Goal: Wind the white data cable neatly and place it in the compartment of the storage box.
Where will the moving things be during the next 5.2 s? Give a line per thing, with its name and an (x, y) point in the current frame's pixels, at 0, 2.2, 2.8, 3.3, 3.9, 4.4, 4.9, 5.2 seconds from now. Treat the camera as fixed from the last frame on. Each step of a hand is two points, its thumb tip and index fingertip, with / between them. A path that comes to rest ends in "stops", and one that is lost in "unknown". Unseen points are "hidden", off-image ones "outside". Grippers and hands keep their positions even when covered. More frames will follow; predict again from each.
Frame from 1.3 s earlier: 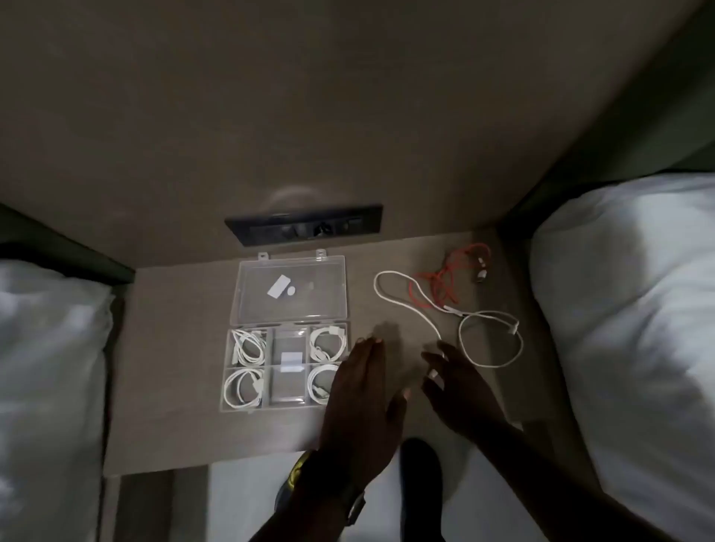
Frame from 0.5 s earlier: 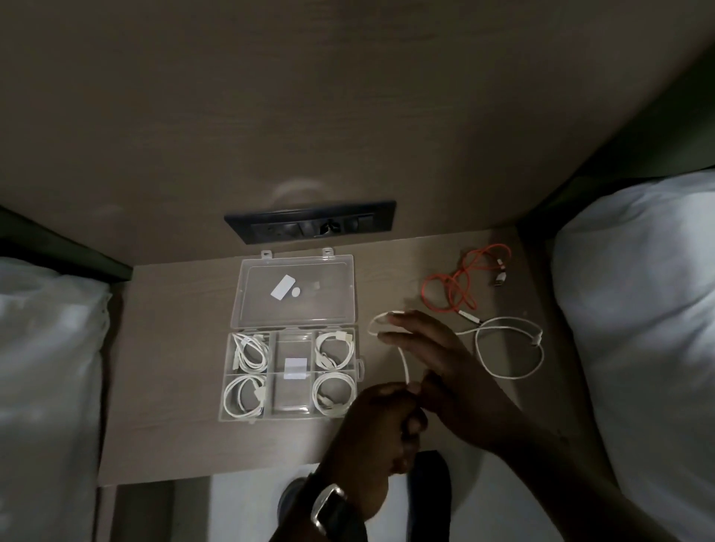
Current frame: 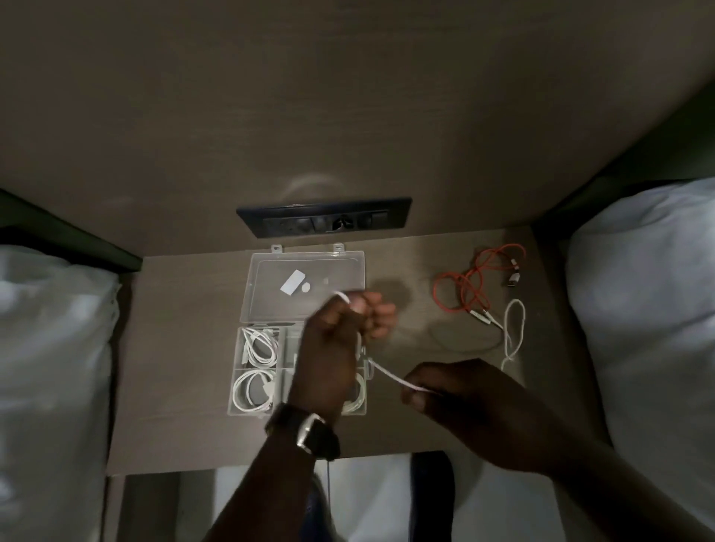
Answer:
white data cable: (397, 379) hidden (365, 322) (329, 288) (368, 317) (352, 335) (329, 352) (310, 358)

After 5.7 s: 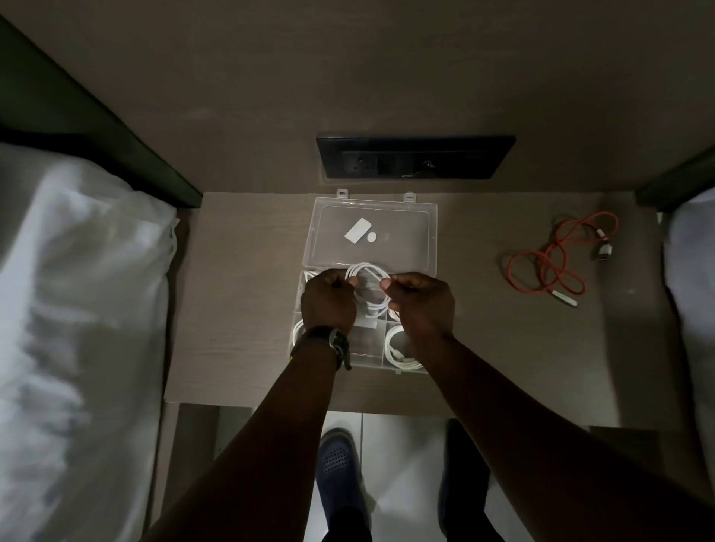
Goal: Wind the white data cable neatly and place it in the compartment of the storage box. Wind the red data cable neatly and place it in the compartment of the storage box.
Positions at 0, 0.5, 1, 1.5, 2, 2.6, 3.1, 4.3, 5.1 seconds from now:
white data cable: (368, 287) (365, 295) (360, 301) (353, 305) (353, 306) (354, 305) (357, 305) (356, 306) (369, 304)
left hand: (352, 282)/(358, 280) (337, 299)/(348, 269) (360, 335)/(345, 286) (361, 333)/(346, 281) (360, 330)/(348, 282) (359, 326)/(352, 282) (361, 330)/(351, 280) (361, 333)/(351, 281) (449, 331)/(456, 303)
right hand: (382, 282)/(384, 282) (375, 294)/(374, 279) (374, 294)/(366, 283) (376, 293)/(368, 285) (379, 309)/(369, 302) (376, 322)/(368, 301) (381, 303)/(376, 303) (366, 310)/(372, 301) (566, 292)/(565, 288)

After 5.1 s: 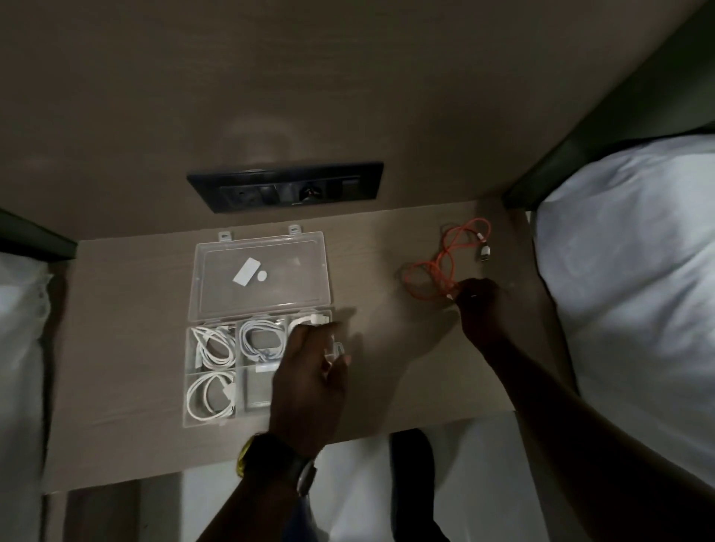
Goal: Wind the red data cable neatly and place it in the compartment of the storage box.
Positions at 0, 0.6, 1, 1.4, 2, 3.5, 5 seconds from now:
red data cable: (447, 257) (441, 280) (506, 292) (448, 262) (467, 229) (402, 265) (387, 320)
left hand: (344, 354)/(347, 325) (378, 297)/(386, 300) (412, 351)/(425, 364) (416, 323)/(435, 327) (406, 302)/(411, 297) (360, 236)/(378, 243) (376, 286)/(390, 331)
right hand: (456, 295)/(455, 291) (519, 265)/(505, 265) (598, 231)/(595, 227) (493, 224)/(503, 199) (473, 220)/(463, 221) (386, 270)/(392, 287) (388, 309)/(382, 314)

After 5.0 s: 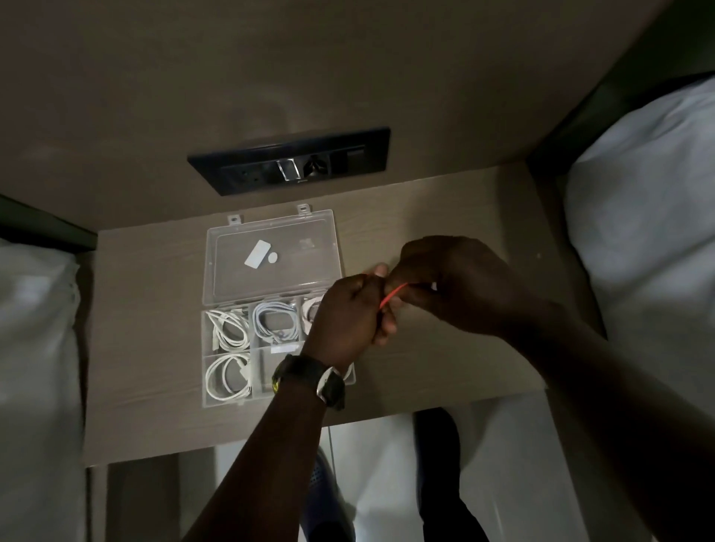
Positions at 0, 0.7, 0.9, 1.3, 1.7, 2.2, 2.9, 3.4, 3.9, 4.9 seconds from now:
red data cable: (391, 295) (303, 277) (319, 283) (374, 313) (353, 309) (346, 327) (324, 303) (314, 310) (269, 365) (261, 369)
left hand: (382, 261)/(399, 307) (266, 242)/(282, 239) (314, 251)/(334, 262) (368, 272)/(395, 342) (312, 265)/(322, 320) (317, 281)/(325, 330) (316, 279)/(337, 299) (296, 295)/(308, 300) (243, 351)/(266, 359) (245, 385)/(245, 380)
right hand: (395, 284)/(389, 290) (405, 331)/(398, 344) (407, 374)/(398, 382) (419, 234)/(411, 261) (359, 325)/(347, 326) (360, 315)/(344, 323) (342, 309)/(328, 309) (333, 292)/(318, 279) (282, 349)/(268, 332) (259, 383)/(259, 348)

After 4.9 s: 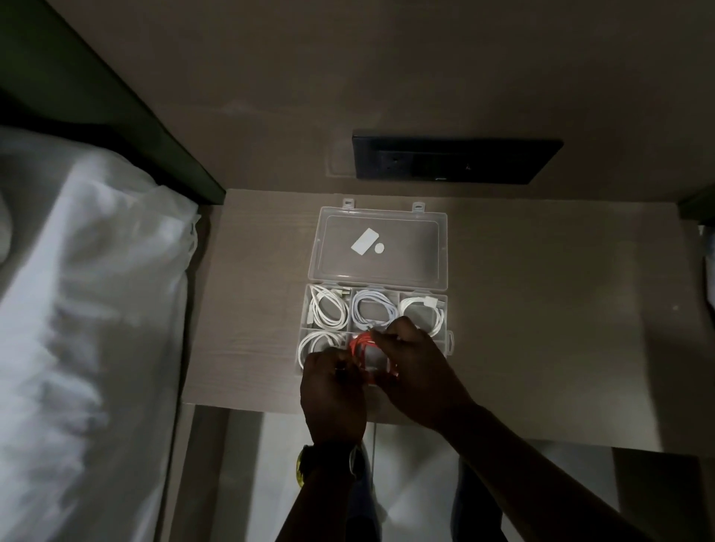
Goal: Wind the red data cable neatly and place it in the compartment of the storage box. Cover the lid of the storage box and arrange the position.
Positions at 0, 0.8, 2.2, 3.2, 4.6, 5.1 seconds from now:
red data cable: (369, 355) (369, 361) (369, 360) (365, 362) (391, 321) (391, 321)
clear plastic storage box with lid: (375, 302) (375, 302) (375, 302) (375, 302) (382, 334) (390, 319)
left hand: (348, 367)/(350, 362) (345, 361)/(350, 361) (346, 355)/(350, 352) (345, 361)/(345, 359) (316, 335)/(316, 292) (326, 323)/(316, 305)
right hand: (369, 369)/(369, 334) (382, 370)/(375, 347) (401, 372)/(386, 374) (405, 376)/(391, 359) (433, 333)/(437, 303) (451, 343)/(469, 298)

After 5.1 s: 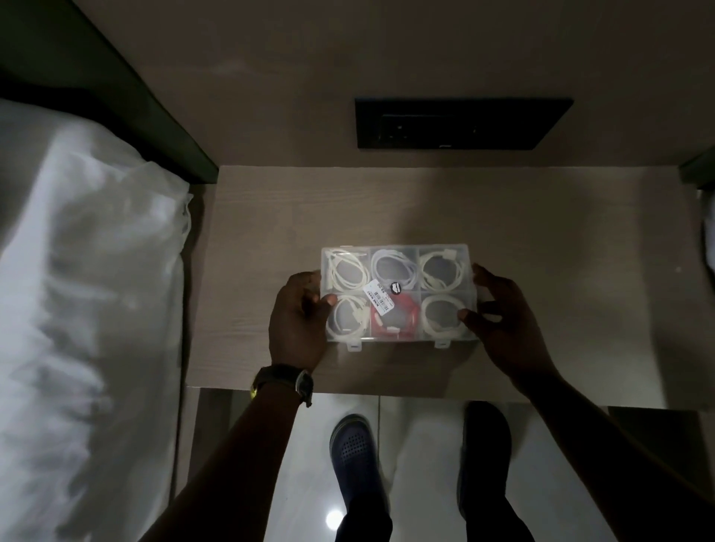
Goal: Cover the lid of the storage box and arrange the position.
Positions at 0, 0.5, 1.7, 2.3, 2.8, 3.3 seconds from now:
clear plastic storage box with lid: (397, 293) (406, 273) (405, 272) (406, 273) (411, 258) (423, 222)
left hand: (333, 297)/(323, 280) (354, 318)/(335, 265) (369, 324)/(351, 282) (365, 324)/(360, 286) (379, 309)/(352, 255) (349, 250)/(348, 232)
right hand: (461, 313)/(477, 267) (459, 329)/(476, 269) (450, 320)/(460, 276) (449, 323)/(460, 280) (453, 309)/(490, 256) (503, 237)/(483, 233)

